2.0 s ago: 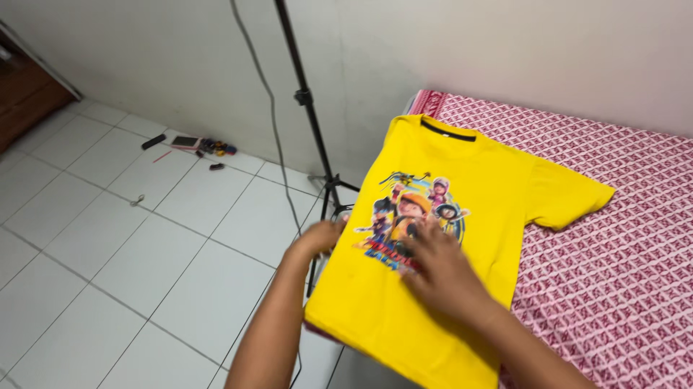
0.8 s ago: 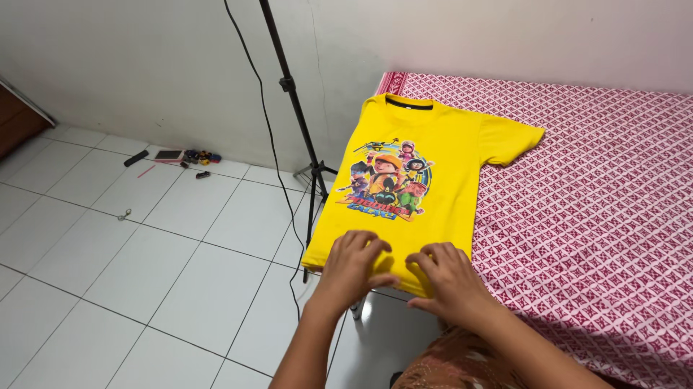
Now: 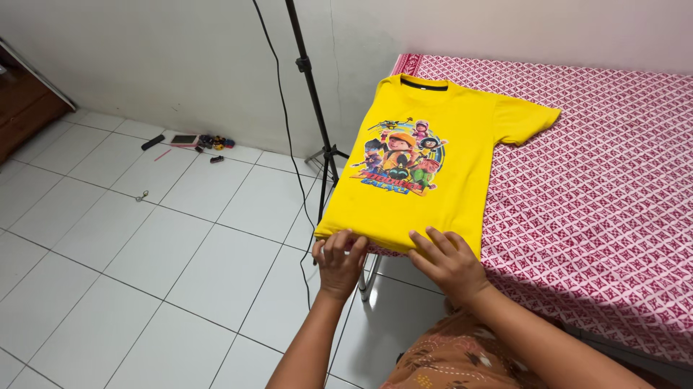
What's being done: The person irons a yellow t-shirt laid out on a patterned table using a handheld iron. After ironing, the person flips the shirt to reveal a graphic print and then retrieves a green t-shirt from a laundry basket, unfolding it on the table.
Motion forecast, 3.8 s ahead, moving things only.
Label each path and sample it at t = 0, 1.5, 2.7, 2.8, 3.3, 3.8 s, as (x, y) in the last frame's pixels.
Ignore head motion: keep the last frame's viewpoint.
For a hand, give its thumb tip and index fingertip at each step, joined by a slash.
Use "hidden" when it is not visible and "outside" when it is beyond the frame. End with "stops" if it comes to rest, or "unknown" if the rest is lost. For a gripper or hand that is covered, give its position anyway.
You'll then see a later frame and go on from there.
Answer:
yellow t-shirt with cartoon print: (417, 162) (402, 165) stops
left hand: (363, 244)/(363, 240) (507, 176)/(513, 168) (505, 155)/(506, 151) (516, 149)/(514, 143) (647, 208)/(648, 193) outside
right hand: (424, 262)/(414, 250) (565, 236)/(577, 217) (563, 243)/(576, 229) (563, 242)/(578, 229) (612, 252)/(656, 233) outside

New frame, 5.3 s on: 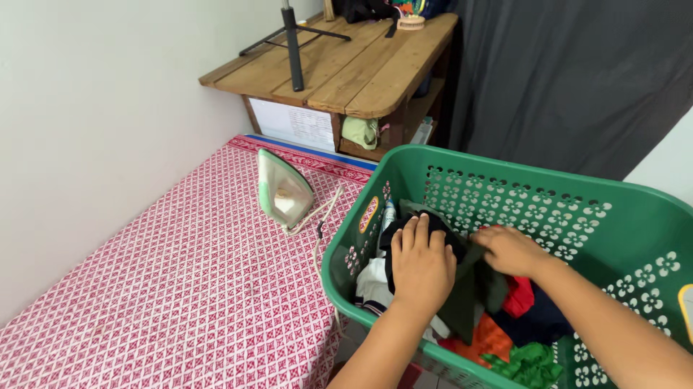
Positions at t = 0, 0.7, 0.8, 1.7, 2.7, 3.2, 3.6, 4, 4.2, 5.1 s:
dark green t-shirt with gray sleeves: (472, 290) (356, 226) (263, 230) (164, 352) (152, 360) (157, 355) stops
left hand: (448, 251)/(439, 232) (345, 207)/(309, 166) (247, 210)/(226, 179) outside/(160, 369) outside/(161, 387) outside/(159, 387) outside outside outside outside
right hand: (489, 254)/(472, 237) (362, 182)/(348, 146) (288, 245)/(287, 166) (179, 367)/(173, 341) outside/(182, 381) outside/(189, 386) outside/(193, 384) outside/(192, 385) outside/(191, 384) outside/(190, 379)

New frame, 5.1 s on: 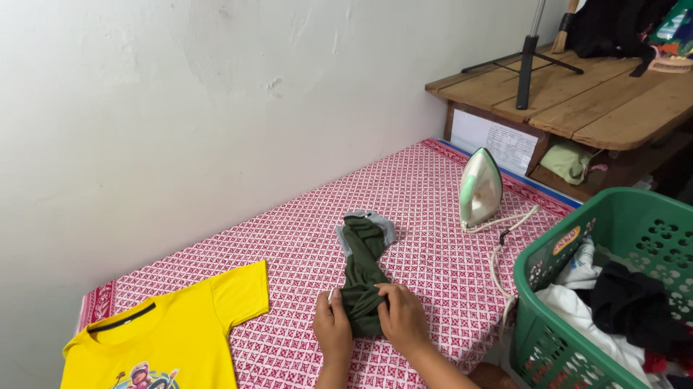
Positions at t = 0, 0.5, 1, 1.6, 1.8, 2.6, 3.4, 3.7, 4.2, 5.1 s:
dark green t-shirt with gray sleeves: (364, 270) (365, 281) (370, 283) (363, 276) (359, 277) (360, 270) (362, 269) (354, 272) (349, 273) (371, 264)
left hand: (335, 293)/(338, 299) (306, 291)/(312, 293) (343, 295)/(342, 282) (340, 289)/(346, 287) (333, 289)/(341, 282) (342, 296)/(340, 279) (336, 290)/(326, 277) (307, 294)/(295, 282) (328, 282)/(294, 272) (366, 302)/(357, 287)
right hand: (382, 301)/(384, 292) (391, 292)/(404, 279) (385, 303)/(390, 280) (380, 304)/(381, 291) (361, 324)/(369, 291) (380, 308)/(373, 287) (383, 306)/(375, 276) (394, 301)/(380, 275) (383, 313)/(373, 291) (387, 311)/(388, 268)

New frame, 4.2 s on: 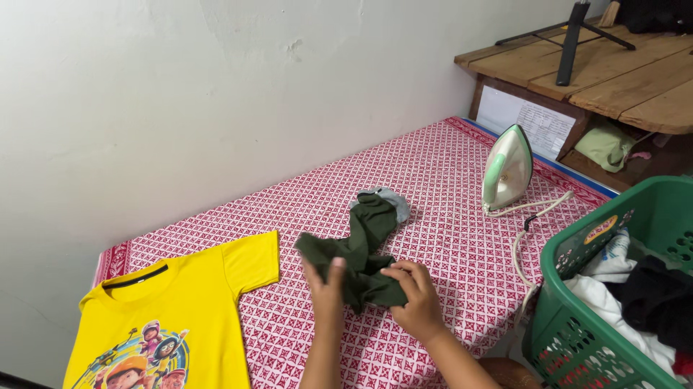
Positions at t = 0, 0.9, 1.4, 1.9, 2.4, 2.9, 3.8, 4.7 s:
dark green t-shirt with gray sleeves: (362, 253) (385, 244) (384, 246) (386, 246) (380, 254) (381, 256) (386, 258) (396, 207)
left hand: (339, 261)/(304, 248) (377, 283)/(369, 267) (370, 276)/(371, 262) (376, 288)/(377, 262) (359, 277)/(356, 258) (360, 284)/(363, 264) (377, 286)/(369, 267) (343, 199)/(329, 180)
right hand: (395, 296)/(386, 273) (400, 294)/(403, 250) (392, 287)/(399, 260) (412, 276)/(421, 276) (405, 275)/(411, 260) (401, 280)/(399, 273) (420, 282)/(414, 263) (441, 177)/(427, 163)

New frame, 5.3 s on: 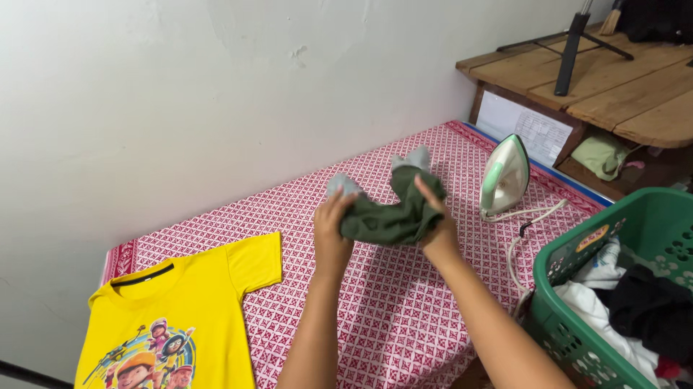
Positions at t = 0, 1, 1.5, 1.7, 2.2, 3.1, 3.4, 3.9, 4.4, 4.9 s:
dark green t-shirt with gray sleeves: (390, 214) (385, 238) (377, 239) (374, 240) (373, 238) (371, 237) (371, 236) (373, 241) (376, 239) (386, 235)
left hand: (353, 220)/(354, 197) (362, 287)/(370, 271) (376, 286)/(379, 279) (382, 282)/(366, 274) (373, 273)/(363, 276) (374, 270)/(370, 272) (376, 271)/(368, 275) (358, 265)/(355, 271) (367, 278)/(359, 256) (368, 274)/(342, 233)
right hand: (408, 213)/(414, 180) (429, 281)/(416, 253) (405, 251)/(399, 231) (384, 277)/(377, 257) (374, 287)/(385, 268) (380, 280)/(389, 268) (379, 281)/(387, 271) (399, 270)/(401, 262) (421, 253)/(418, 250) (441, 217)/(439, 214)

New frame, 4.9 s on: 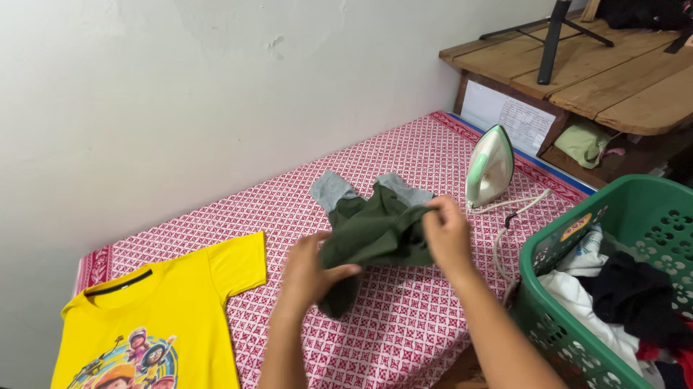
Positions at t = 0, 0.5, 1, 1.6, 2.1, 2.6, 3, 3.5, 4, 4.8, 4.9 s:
dark green t-shirt with gray sleeves: (374, 232) (365, 246) (368, 246) (367, 257) (361, 263) (377, 263) (370, 268) (371, 268) (371, 269) (376, 257) (384, 254)
left hand: (357, 274)/(328, 232) (343, 258)/(357, 232) (343, 257)/(350, 230) (342, 261)/(350, 236) (330, 252)/(331, 230) (361, 263)/(359, 236) (347, 253)/(348, 237) (348, 258)/(341, 239) (358, 255)/(351, 237) (288, 237)/(291, 236) (279, 238)/(283, 234)
right hand: (430, 212)/(428, 208) (394, 266)/(387, 251) (384, 276)/(386, 255) (381, 277)/(381, 258) (371, 278)/(374, 262) (393, 248)/(389, 239) (397, 264)/(386, 242) (392, 262)/(389, 251) (390, 271)/(383, 250) (419, 215)/(417, 210) (427, 203)/(429, 197)

